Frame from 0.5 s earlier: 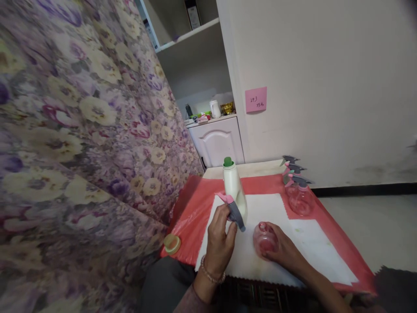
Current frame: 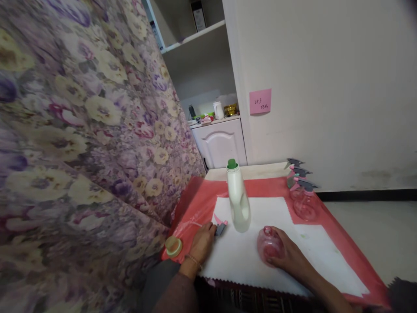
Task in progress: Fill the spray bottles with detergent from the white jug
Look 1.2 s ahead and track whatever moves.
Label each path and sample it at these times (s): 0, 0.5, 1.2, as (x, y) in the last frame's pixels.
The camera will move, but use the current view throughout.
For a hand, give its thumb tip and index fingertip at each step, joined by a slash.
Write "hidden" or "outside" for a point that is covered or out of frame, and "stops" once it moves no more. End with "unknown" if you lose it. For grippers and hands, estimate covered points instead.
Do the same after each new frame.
grey and pink trigger spray head: (220, 229) (209, 229) (208, 228)
left hand: (211, 234)/(218, 234) (202, 235)/(208, 229) (197, 238)/(203, 227)

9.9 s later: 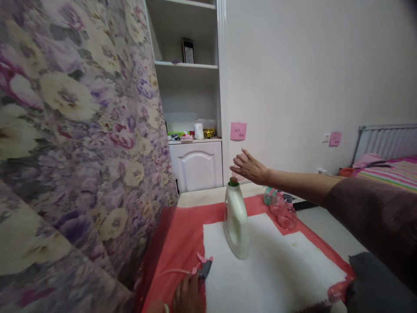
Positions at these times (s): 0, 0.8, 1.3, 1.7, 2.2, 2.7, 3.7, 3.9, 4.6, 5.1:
grey and pink trigger spray head: (205, 269) (205, 269) (212, 247) (215, 223) (266, 202) (273, 204) (279, 235) (281, 235) (282, 236) (280, 239)
round translucent pink bottle: (237, 171) (272, 218) (281, 260) (281, 261) (283, 265) (281, 264) (287, 264) (287, 265) (289, 265) (293, 266)
right hand: (241, 170)/(231, 168) (276, 229)/(270, 211) (285, 277)/(275, 243) (289, 281)/(276, 243) (291, 284)/(277, 245) (289, 284)/(277, 245) (290, 281)/(278, 243) (291, 282)/(277, 243) (293, 280)/(276, 242) (300, 281)/(277, 244)

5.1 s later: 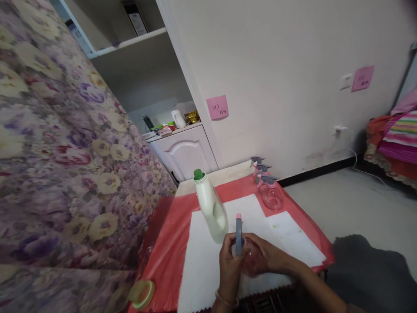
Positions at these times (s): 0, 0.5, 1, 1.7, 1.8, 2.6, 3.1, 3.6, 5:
grey and pink trigger spray head: (239, 235) (245, 233) (242, 234) (243, 233) (244, 234) (244, 230) stops
left hand: (249, 247)/(242, 241) (254, 243)/(248, 239) (252, 244)/(247, 238) (252, 246)/(244, 231) (253, 246)/(245, 231) (241, 244)/(242, 238) (248, 239)/(246, 232) (245, 240)/(247, 231) (245, 245)/(243, 230)
right hand: (255, 275)/(239, 238) (260, 269)/(241, 238) (248, 248)/(242, 239) (247, 247)/(245, 244) (247, 247)/(245, 244) (244, 246)/(246, 247) (244, 244)/(243, 242) (243, 243)/(246, 239) (247, 242)/(242, 237)

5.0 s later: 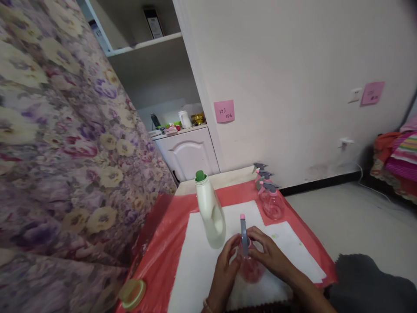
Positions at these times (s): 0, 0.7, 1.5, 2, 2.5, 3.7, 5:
left hand: (242, 253)/(241, 236) (254, 259)/(249, 243) (255, 257)/(249, 245) (256, 260)/(247, 241) (250, 242)/(250, 236) (252, 240)/(252, 241) (252, 241)/(251, 241)
right hand: (245, 250)/(240, 244) (249, 252)/(247, 247) (252, 251)/(246, 245) (252, 251)/(244, 245) (252, 249)/(244, 242) (249, 248)/(247, 243) (251, 249)/(252, 244)

